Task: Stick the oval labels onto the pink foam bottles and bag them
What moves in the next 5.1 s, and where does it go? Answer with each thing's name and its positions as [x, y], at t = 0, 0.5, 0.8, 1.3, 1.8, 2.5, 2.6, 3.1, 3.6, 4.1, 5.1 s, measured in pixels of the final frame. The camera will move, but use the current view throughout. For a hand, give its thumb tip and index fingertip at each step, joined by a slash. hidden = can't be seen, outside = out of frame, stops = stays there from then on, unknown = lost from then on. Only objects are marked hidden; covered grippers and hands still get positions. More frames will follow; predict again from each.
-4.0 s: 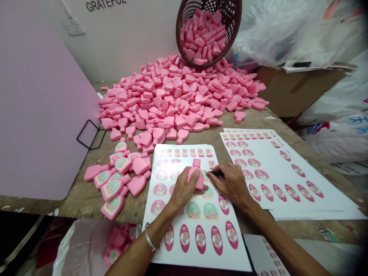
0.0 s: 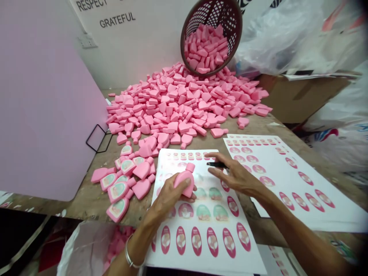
pink foam bottle: [185, 182] [187, 180] [187, 180] [187, 181] [187, 180] [185, 177] [185, 178] [186, 179] [186, 179] [185, 179] [151, 176]
black tweezers: [216, 165] [211, 176] [211, 178] [211, 178] [212, 177] [221, 165] [216, 168] [209, 180] [208, 179] [209, 178] [229, 150]
green oval label: [198, 179] [198, 179] [198, 179] [198, 179] [199, 179] [204, 167] [200, 170] [188, 181] [187, 180] [185, 180] [153, 175]
left hand: [192, 177]/[194, 180] [194, 175]/[192, 176] [194, 174]/[192, 176] [194, 174]/[192, 176] [194, 175]/[192, 176] [186, 170]/[188, 172] [176, 168]/[189, 172] [172, 169]/[191, 168] [171, 168]/[191, 167] [192, 180]/[192, 173] [150, 170]/[155, 170]
right hand: [208, 169]/[203, 159] [208, 175]/[209, 177] [208, 176]/[209, 180] [207, 175]/[208, 179] [207, 176]/[208, 178] [211, 166]/[216, 171] [208, 168]/[208, 170] [196, 177]/[194, 175] [194, 177]/[193, 175] [198, 175]/[197, 169] [219, 149]/[220, 149]

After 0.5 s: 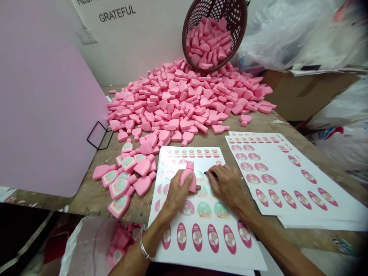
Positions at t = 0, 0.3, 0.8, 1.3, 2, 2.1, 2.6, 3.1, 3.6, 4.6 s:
pink foam bottle: [188, 178] [188, 178] [187, 178] [188, 178] [186, 175] [186, 176] [187, 176] [186, 176] [186, 176] [152, 173]
black tweezers: [212, 174] [212, 175] [211, 176] [213, 174] [222, 163] [218, 165] [211, 177] [209, 176] [210, 176] [230, 148]
green oval label: [200, 176] [200, 176] [200, 176] [199, 176] [205, 164] [201, 167] [189, 178] [188, 177] [186, 178] [153, 172]
left hand: [194, 173]/[193, 174] [195, 172]/[193, 173] [195, 172]/[193, 173] [195, 172]/[192, 174] [187, 168]/[189, 170] [177, 166]/[190, 170] [173, 166]/[192, 165] [171, 165]/[192, 165] [193, 178]/[193, 171] [150, 167]/[155, 167]
right hand: [209, 172]/[210, 175] [209, 174]/[210, 177] [207, 173]/[209, 177] [207, 173]/[209, 176] [212, 163]/[217, 168] [209, 166]/[209, 168] [197, 174]/[195, 173] [195, 174]/[194, 173] [199, 173]/[198, 166] [220, 146]/[222, 146]

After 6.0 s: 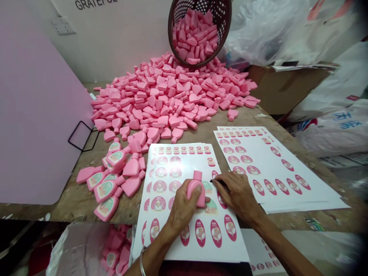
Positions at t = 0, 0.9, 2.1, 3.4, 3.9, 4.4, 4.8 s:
pink foam bottle: [196, 191] [196, 190] [189, 186] [187, 184] [135, 171] [114, 157] hidden
pink foam bottle: hidden hidden hidden hidden hidden [177, 135] [175, 153]
black tweezers: [219, 182] [218, 186] [216, 187] [214, 174] [210, 144] [179, 135] [183, 144]
green oval label: [208, 188] [206, 187] [192, 187] [188, 185] [138, 170] [117, 157] hidden
left hand: [203, 184]/[202, 186] [201, 183]/[202, 183] [175, 172]/[199, 179] [188, 184]/[193, 180] [131, 163]/[137, 166] [122, 157]/[120, 150] [155, 165]/[158, 162]
right hand: [215, 182]/[215, 183] [212, 185]/[216, 186] [200, 184]/[198, 180] [194, 183]/[199, 164] [201, 144]/[202, 145] [176, 135]/[180, 132] [187, 152]/[178, 146]

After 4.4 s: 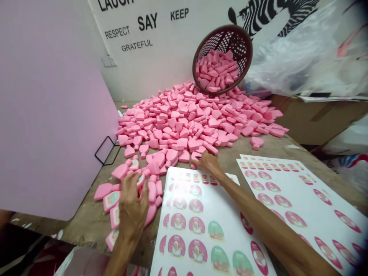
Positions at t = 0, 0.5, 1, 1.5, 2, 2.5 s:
pink foam bottle: [121, 171] [121, 171] [121, 171] [121, 171] [121, 171] [94, 204]
pink foam bottle: [197, 159] [199, 183] [176, 228] [127, 207] [91, 192] [95, 210]
black tweezers: [200, 159] [209, 175] [235, 217] [123, 158] [164, 180] [138, 228]
bunch of labelled pink bottles: [121, 201] [121, 201] [121, 201] [121, 201] [121, 201] [113, 234]
left hand: [146, 182]/[145, 174] [179, 197]/[181, 193] [179, 220]/[181, 219] unknown
right hand: [196, 160]/[200, 157] [214, 185]/[202, 175] [224, 218]/[224, 214] [117, 160]/[125, 159] [153, 182]/[162, 184] [130, 232]/[140, 217]

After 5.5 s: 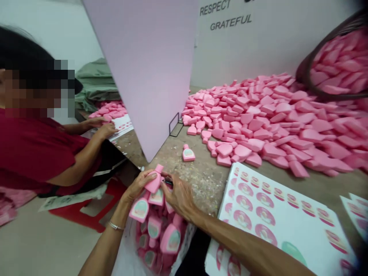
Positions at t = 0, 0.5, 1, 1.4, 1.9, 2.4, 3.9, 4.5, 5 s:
pink foam bottle: [154, 180] [142, 179] [259, 212] [287, 246] [287, 247] [288, 246] [284, 240] [292, 241] [292, 241]
black tweezers: [168, 182] [170, 176] [323, 222] [333, 266] [329, 269] [328, 268] outside [348, 271] [344, 268]
bunch of labelled pink bottles: [155, 217] [160, 227] stops
labelled pink foam bottle: [188, 154] [167, 176] hidden hidden hidden hidden hidden hidden hidden
green oval label: hidden hidden [295, 253] [295, 253] [295, 253] [296, 254] [291, 246] [294, 245] [295, 246]
left hand: [157, 175]/[165, 173] [145, 175]/[149, 175] [280, 215]/[265, 210] [316, 252]/[291, 243] [311, 250]/[290, 240] [310, 248]/[292, 241] [272, 220]/[271, 221] [274, 212]/[293, 224] unknown
right hand: [165, 179]/[168, 172] [169, 177]/[174, 177] [319, 216]/[310, 218] [330, 262]/[322, 262] [322, 263]/[321, 271] [316, 261]/[325, 270] [320, 254]/[310, 243] [318, 253]/[311, 241] [318, 252]/[311, 242]

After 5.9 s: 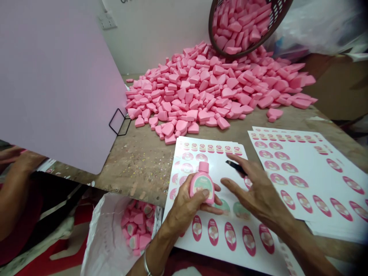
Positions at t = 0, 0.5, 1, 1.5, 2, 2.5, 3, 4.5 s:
pink foam bottle: [202, 186] [149, 167] [136, 156] stops
pink foam bottle: hidden hidden [198, 128] [189, 180] [218, 212] [233, 213] [232, 211] [225, 201]
black tweezers: [236, 167] [208, 133] [211, 133] [235, 173] [257, 199] [266, 215] [264, 221] [257, 198]
green oval label: [203, 187] [152, 169] hidden hidden hidden hidden hidden hidden
green oval label: hidden [242, 210] [242, 210] [242, 210] [242, 210] [242, 210] [243, 217] [225, 203]
left hand: [211, 189]/[211, 181] [148, 162]/[151, 168] [171, 163]/[176, 165] [194, 176]/[197, 177] [225, 206]/[224, 205] [242, 209]/[239, 206] [240, 207]/[237, 203] [236, 207]/[232, 195]
right hand: [217, 179]/[224, 156] [200, 134]/[204, 134] [196, 125]/[202, 131] [234, 172]/[230, 175] [251, 196]/[251, 194] [260, 210]/[258, 211] [254, 217]/[262, 220] [244, 198]/[245, 186]

